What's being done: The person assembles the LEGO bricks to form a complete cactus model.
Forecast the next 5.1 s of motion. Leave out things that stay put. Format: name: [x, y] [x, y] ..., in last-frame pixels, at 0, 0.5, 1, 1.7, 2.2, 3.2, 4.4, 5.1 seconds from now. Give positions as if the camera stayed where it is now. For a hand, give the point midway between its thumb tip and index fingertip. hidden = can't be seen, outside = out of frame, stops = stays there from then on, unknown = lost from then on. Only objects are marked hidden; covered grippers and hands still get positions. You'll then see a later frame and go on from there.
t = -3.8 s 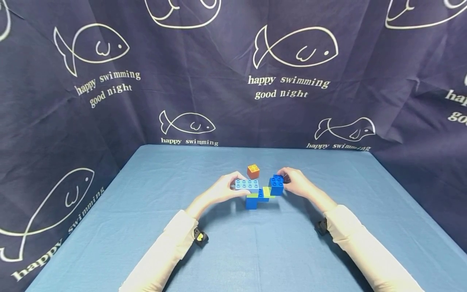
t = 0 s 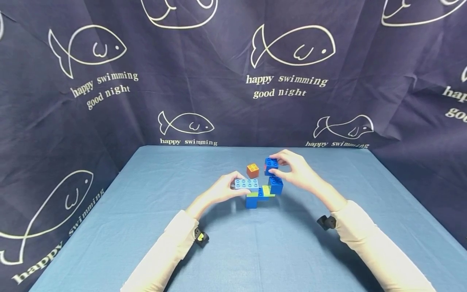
dark blue square brick: [271, 166] [266, 167] [260, 171] [255, 176] stops
right hand: [275, 166] [269, 166] [263, 170] [258, 175] [257, 176] stops

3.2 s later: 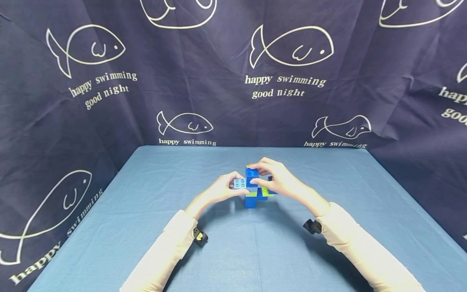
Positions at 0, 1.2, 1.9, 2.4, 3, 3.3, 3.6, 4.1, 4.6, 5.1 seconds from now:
right hand: [256, 177] [256, 179] [256, 179] [256, 179] [259, 178] [261, 177] [265, 177] [266, 174] [267, 170] [268, 167]

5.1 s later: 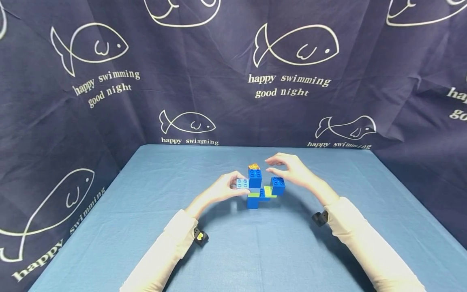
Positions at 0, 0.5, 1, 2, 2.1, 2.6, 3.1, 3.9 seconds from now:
orange square brick: [254, 166] [254, 166] [254, 166] [254, 166] [254, 166] [254, 166] [259, 168] [264, 172]
right hand: [271, 167] [270, 166] [267, 166] [262, 167] [261, 167] [260, 169] [261, 171] [264, 175]

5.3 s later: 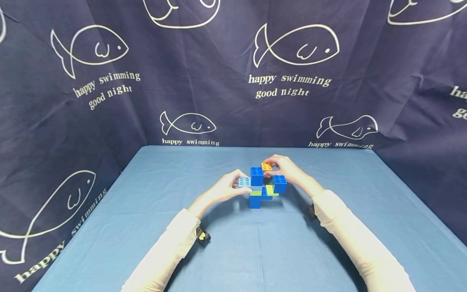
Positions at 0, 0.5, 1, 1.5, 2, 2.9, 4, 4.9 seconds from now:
orange square brick: [267, 170] [269, 166] [272, 161] [272, 160] [272, 157] [264, 157] [259, 164] [258, 164]
right hand: [269, 169] [271, 165] [274, 161] [274, 160] [275, 156] [268, 157] [262, 164] [262, 165]

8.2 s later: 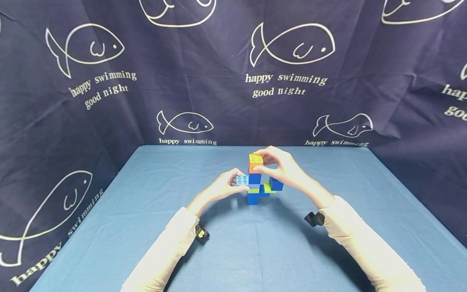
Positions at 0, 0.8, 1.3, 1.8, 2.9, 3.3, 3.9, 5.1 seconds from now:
left hand: [251, 185] [251, 185] [251, 185] [251, 185] [251, 181] [248, 181] [240, 171] [233, 179]

